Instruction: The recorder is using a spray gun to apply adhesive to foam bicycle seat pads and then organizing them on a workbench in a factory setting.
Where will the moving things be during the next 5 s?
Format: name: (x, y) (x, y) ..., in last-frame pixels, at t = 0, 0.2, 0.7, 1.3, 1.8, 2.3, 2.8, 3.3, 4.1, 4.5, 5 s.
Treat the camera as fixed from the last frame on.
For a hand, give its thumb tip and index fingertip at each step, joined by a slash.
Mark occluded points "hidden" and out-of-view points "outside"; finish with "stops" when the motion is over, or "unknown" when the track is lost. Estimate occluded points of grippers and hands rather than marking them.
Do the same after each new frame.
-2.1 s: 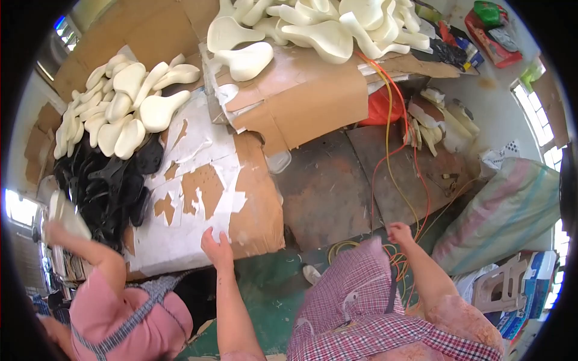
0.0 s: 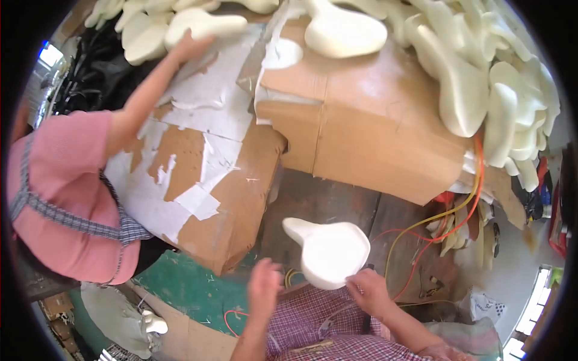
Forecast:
metal spray gun: hidden hidden hidden hidden hidden hidden hidden hidden hidden (479, 101) (453, 119)
white foam seat pad: (332, 253) (369, 235) hidden (324, 121) (321, 172) (331, 150) (327, 94) (265, 101) (264, 79) (257, 75) (280, 59)
white foam seat pad: (499, 122) (499, 122) (499, 122) (497, 113) (470, 18) outside (433, 25) stops
white foam seat pad: (343, 32) (343, 32) (343, 32) (343, 32) (343, 32) (343, 32) (342, 22) outside outside stops
left hand: (267, 270)/(260, 258) (309, 259)/(280, 226) (343, 250)/(321, 176) (264, 167)/(256, 144) (264, 219)/(258, 196) (282, 210)/(275, 191) (274, 173)/(281, 156) (228, 160)/(239, 148) (201, 128)/(209, 118) (203, 147)/(206, 133) (230, 112)/(225, 115)
right hand: (348, 282)/(350, 277) (370, 288)/(374, 279) (456, 176)/(460, 128) (498, 151)/(510, 128) (518, 87)/(514, 36) (427, 24)/(416, 9) (336, 59)/(311, 43) outside (457, 110)/(457, 92) (502, 133)/(484, 106) (468, 142)/(459, 123)

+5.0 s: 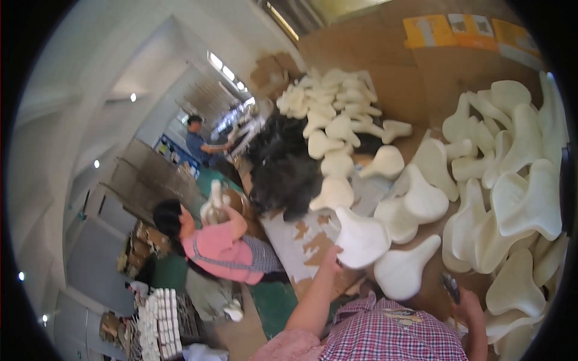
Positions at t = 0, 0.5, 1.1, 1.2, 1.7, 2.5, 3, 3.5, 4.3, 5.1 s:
metal spray gun: (452, 289) (437, 293) (422, 252) (412, 262) (415, 260) (413, 262) (421, 279) (426, 283) (431, 266) (420, 267)
white foam seat pad: (361, 239) (353, 193) (377, 177) (378, 175) (323, 119) stops
white foam seat pad: (423, 197) (423, 197) (423, 197) (423, 197) (411, 196) (382, 161) (446, 198) (451, 220) (392, 171) hidden
left hand: (340, 249)/(341, 246) (335, 213)/(335, 197) (370, 195)/(374, 184) (371, 193)/(375, 183) (404, 188)/(402, 189) (392, 156)/(390, 152) (436, 204)/(429, 188) (438, 224)/(449, 198) (386, 182)/(386, 170) (379, 219)/(382, 206)
right hand: (453, 307)/(457, 292) (427, 307)/(439, 277) (402, 269)/(423, 235) (400, 275)/(418, 242) (397, 272)/(420, 247) (397, 273)/(419, 250) (404, 287)/(429, 267) (407, 293)/(434, 270) (410, 284)/(441, 254) (400, 282)/(426, 254)

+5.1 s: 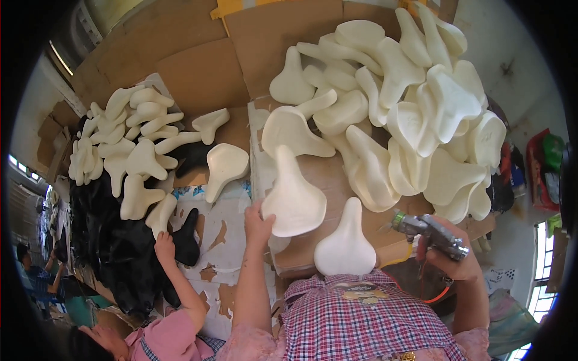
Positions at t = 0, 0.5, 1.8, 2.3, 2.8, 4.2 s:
metal spray gun: (432, 235) (439, 200) (404, 166) (407, 169) (390, 161) (406, 183)
white foam seat pad: (294, 200) (156, 170) hidden hidden hidden hidden
white foam seat pad: (318, 102) (318, 102) (318, 102) (280, 99) (228, 133) hidden
white foam seat pad: (291, 81) (291, 81) (291, 81) (291, 81) (291, 81) (225, 134)
left hand: (275, 218)/(264, 202) (211, 187)/(197, 185) (238, 135)/(235, 142) (256, 142)/(236, 137) (215, 172)/(197, 166) (214, 168)/(208, 167)
right hand: (428, 260)/(424, 220) (437, 224)/(431, 188) (403, 181)/(396, 156) (408, 192)/(399, 160) (392, 184)/(382, 152) (404, 208)/(398, 172)

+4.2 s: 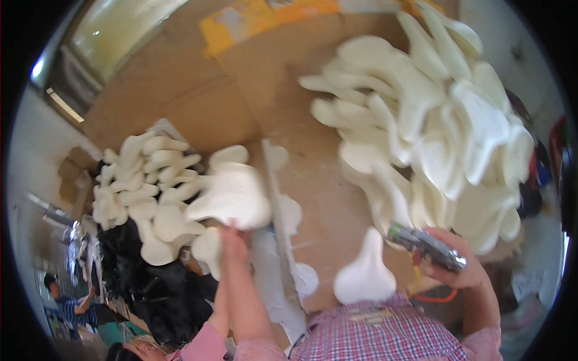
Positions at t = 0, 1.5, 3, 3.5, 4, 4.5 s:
metal spray gun: (427, 246) (466, 290) (483, 252) (471, 275) (480, 255) (457, 267)
white foam seat pad: (393, 194) (393, 194) (380, 209) (310, 232) (184, 210) hidden
white foam seat pad: (366, 273) (203, 227) hidden hidden hidden hidden
white foam seat pad: hidden (451, 229) (451, 229) (451, 229) (451, 229) (361, 244)
left hand: (232, 218)/(227, 214) (222, 263)/(225, 254) (381, 230)/(355, 215) (297, 255)/(279, 232) (282, 214)/(278, 205) (307, 250)/(289, 231)
right hand: (423, 274)/(419, 234) (458, 313)/(459, 282) (478, 276)/(476, 241) (466, 294)/(461, 271) (477, 277)/(475, 245) (457, 288)/(450, 259)

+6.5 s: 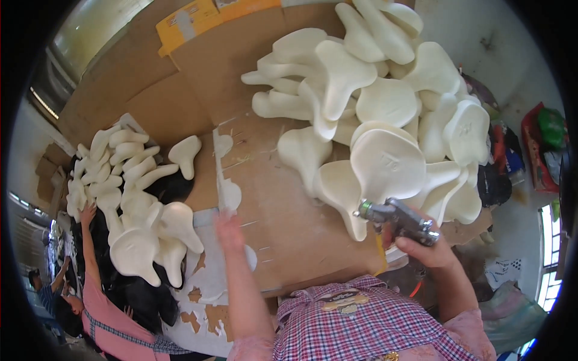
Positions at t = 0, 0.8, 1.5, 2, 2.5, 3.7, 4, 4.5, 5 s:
metal spray gun: (399, 220) (379, 236) (394, 229) (364, 232) (392, 217) (411, 226) (431, 242) (405, 241) (416, 218)
white foam seat pad: (341, 190) (215, 209) hidden hidden hidden hidden hidden hidden hidden
white foam seat pad: (387, 167) (387, 167) (331, 190) (313, 196) (261, 200) (152, 226) stops
white foam seat pad: hidden (346, 159) (346, 159) (346, 159) (346, 159) (346, 167) (339, 161) (257, 209) (233, 183)
left hand: (216, 216)/(224, 208) (212, 222)/(201, 214) (308, 181)/(302, 178) (319, 219)/(309, 213) (253, 219)/(244, 209) (350, 186)/(344, 186) (332, 187)/(324, 190) (249, 228)/(243, 228) (231, 213)/(225, 215)
right hand: (396, 246)/(389, 211) (379, 258)/(368, 228) (390, 250)/(385, 218) (366, 254)/(354, 224) (390, 243)/(380, 209) (408, 251)/(404, 215) (429, 265)/(429, 230) (404, 263)/(393, 233) (416, 241)/(408, 207)

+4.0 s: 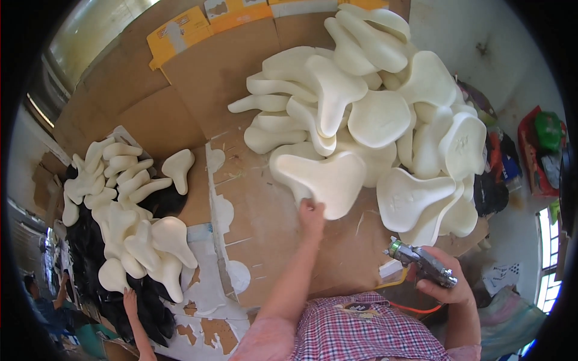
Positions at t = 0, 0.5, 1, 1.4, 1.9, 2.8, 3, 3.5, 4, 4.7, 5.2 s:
metal spray gun: (422, 263) (394, 266) (407, 241) (402, 246) (401, 227) (363, 231) (369, 246) (391, 262) (416, 181) (329, 178) (342, 255)
white foam seat pad: (327, 180) (243, 234) (218, 208) (212, 205) (122, 197) hidden hidden hidden hidden hidden hidden
white foam seat pad: (291, 155) (291, 155) (291, 155) (291, 155) (291, 155) (245, 195) (263, 226) (271, 225) hidden hidden hidden
white foam seat pad: (269, 138) (269, 138) (269, 138) (269, 138) (269, 138) (269, 138) (269, 138) (269, 138) (269, 138) (238, 202) (178, 221)
left hand: (321, 204)/(313, 207) (239, 247)/(233, 247) (220, 233)/(214, 234) (214, 229)/(207, 231) (174, 198)/(177, 192) (242, 228)/(227, 208) (247, 250)/(233, 235) (255, 237)/(245, 226) (255, 144)/(251, 146) (223, 231)/(217, 212) (173, 246)/(156, 235)
right hand: (420, 286)/(420, 251) (394, 286)/(382, 258) (406, 264)/(398, 229) (402, 272)/(394, 238) (399, 252)/(393, 218) (365, 253)/(354, 222) (370, 269)/(360, 238) (388, 284)/(381, 250) (409, 198)/(410, 171) (323, 189)/(328, 168) (344, 272)/(329, 241)

